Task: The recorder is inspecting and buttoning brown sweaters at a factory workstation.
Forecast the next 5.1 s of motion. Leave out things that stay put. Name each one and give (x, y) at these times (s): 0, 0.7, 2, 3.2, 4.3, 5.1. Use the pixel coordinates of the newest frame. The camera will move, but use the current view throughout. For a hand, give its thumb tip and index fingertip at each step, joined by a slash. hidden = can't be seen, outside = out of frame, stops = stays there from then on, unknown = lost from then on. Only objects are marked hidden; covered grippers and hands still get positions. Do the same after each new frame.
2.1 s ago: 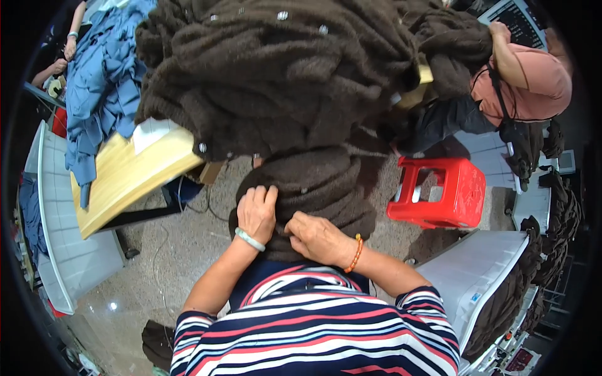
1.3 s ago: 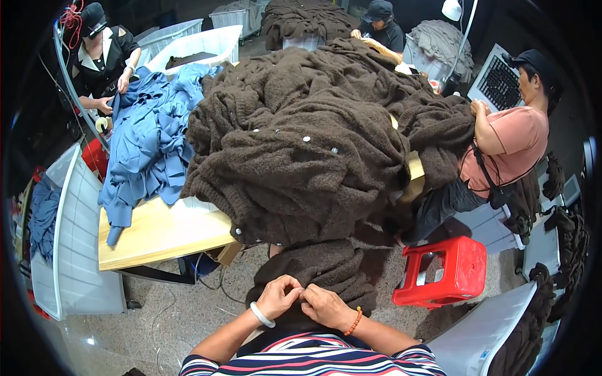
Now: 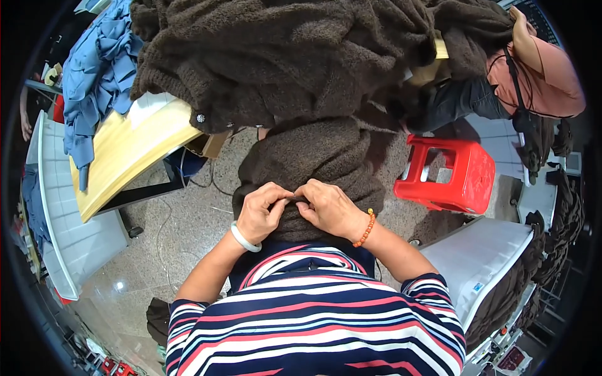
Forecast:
brown buttoned sweater: (307, 174) (309, 175) (306, 179) (315, 174) (312, 172) (316, 165)
left hand: (284, 201)/(289, 195) (283, 206)/(289, 198) (285, 212)/(289, 208) (314, 208)/(310, 205) (306, 208)/(304, 205) (306, 168)/(310, 161)
right hand: (301, 205)/(301, 196) (300, 207)/(299, 196) (309, 212)/(302, 207) (321, 195)/(320, 194) (315, 205)/(318, 196) (317, 197)/(317, 190)

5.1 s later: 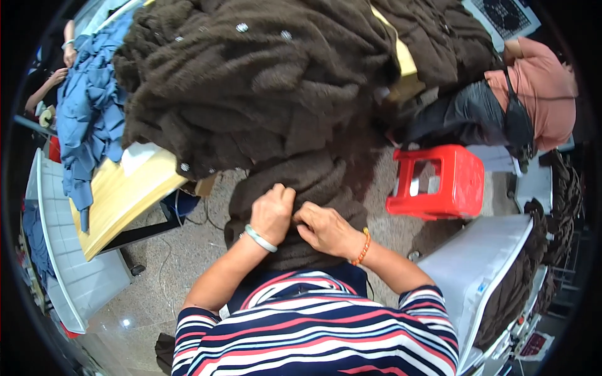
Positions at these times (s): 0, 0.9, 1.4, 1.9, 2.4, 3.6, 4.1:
left hand: (289, 201)/(291, 194) (295, 217)/(297, 211) (288, 218)/(290, 213) stops
right hand: (300, 227)/(299, 220) (304, 220)/(302, 208) (304, 221)/(301, 212) (306, 215)/(300, 209) (301, 221)/(298, 215) (307, 224)/(300, 214) (306, 222)/(301, 214)

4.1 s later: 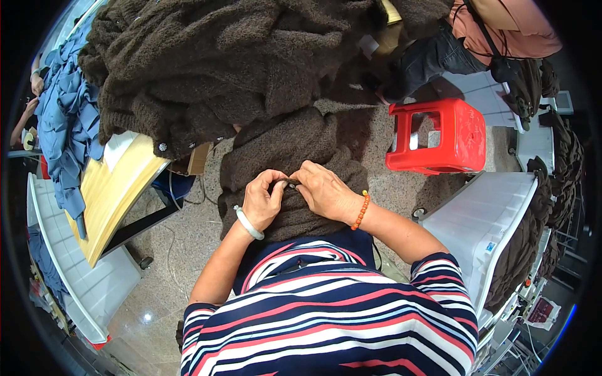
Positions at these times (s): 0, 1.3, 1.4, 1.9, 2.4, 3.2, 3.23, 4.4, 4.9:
brown buttoned sweater: (292, 162) (286, 181) stops
brown buttoned sweater: (240, 30) (240, 30) (240, 30) (228, 30) (236, 30) (236, 21) (236, 22) outside outside
left hand: (281, 182)/(282, 179) (262, 220)/(260, 218) (253, 212)/(251, 209) (133, 58)/(121, 40) (138, 63)/(120, 45) (161, 87)/(145, 64) (159, 91)/(144, 68) unknown
right hand: (301, 187)/(295, 179) (309, 212)/(315, 202) (311, 185)/(313, 177) outside outside outside outside unknown

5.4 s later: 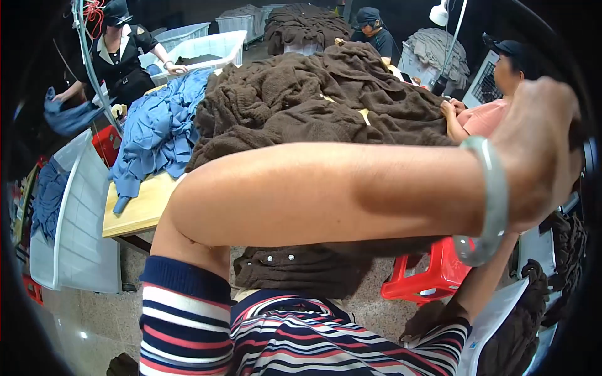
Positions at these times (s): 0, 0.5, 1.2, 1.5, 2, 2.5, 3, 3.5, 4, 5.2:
brown buttoned sweater: (395, 246) (301, 221) (297, 243) (269, 242) (299, 258) (307, 260) (295, 259) (293, 254) (294, 256) (305, 253)
left hand: (524, 124)/(527, 101) (210, 194)/(210, 183) (212, 252)/(215, 246) (166, 220)/(163, 223) (224, 269)/(231, 266) (243, 274)/(250, 269) (244, 280)/(242, 274) (249, 273)/(249, 274) (252, 281)/(253, 283) (253, 267)/(256, 266)
right hand: (526, 156)/(527, 146) (372, 171)/(362, 143) (246, 267)/(240, 243) (311, 267)/(316, 254) (363, 262)/(349, 241) (390, 263)/(390, 254) (296, 264)/(293, 256) (256, 273)/(257, 275) (260, 291)/(261, 284) (260, 273)/(260, 264)

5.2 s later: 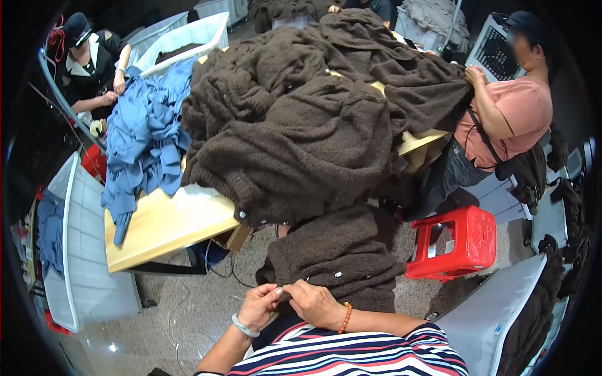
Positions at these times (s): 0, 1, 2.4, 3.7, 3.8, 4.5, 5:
brown buttoned sweater: (334, 263) (336, 259) (326, 268) (327, 263) (333, 259) (344, 262) (354, 262)
left hand: (277, 291)/(280, 288) (280, 299)/(281, 295) (287, 301)/(289, 300) (307, 309)/(308, 298) (302, 307)/(302, 303) (300, 287)/(301, 282) (300, 280)/(300, 284)
right hand: (290, 299)/(287, 289) (292, 302)/(290, 292) (304, 302)/(298, 295) (314, 305)/(311, 299) (313, 305)/(310, 300) (309, 300)/(311, 298) (304, 289)/(306, 282)

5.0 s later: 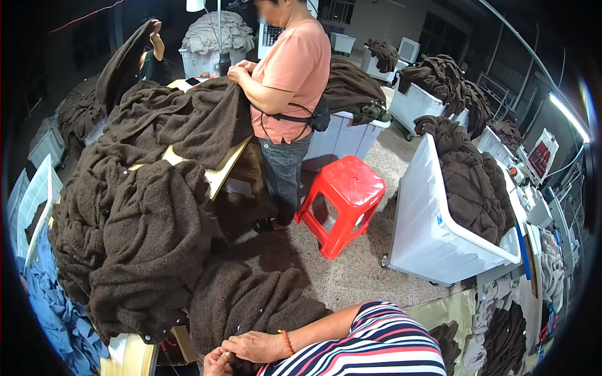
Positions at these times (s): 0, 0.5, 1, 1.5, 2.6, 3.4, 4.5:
brown buttoned sweater: (249, 305) (252, 307) (252, 304) (251, 307) (237, 317) (236, 320) (233, 321)
left hand: (228, 350)/(231, 352) (229, 348)/(234, 351) (230, 350)/(234, 349) (235, 358)/(235, 353) (244, 358)/(244, 355) (245, 361)/(244, 358) (268, 350)/(254, 339)
right hand: (236, 353)/(232, 349) (237, 353)/(234, 348) (239, 354)/(238, 349) (246, 357)/(247, 351) (256, 350)/(251, 349) (257, 354)/(251, 355) (266, 345)/(259, 344)

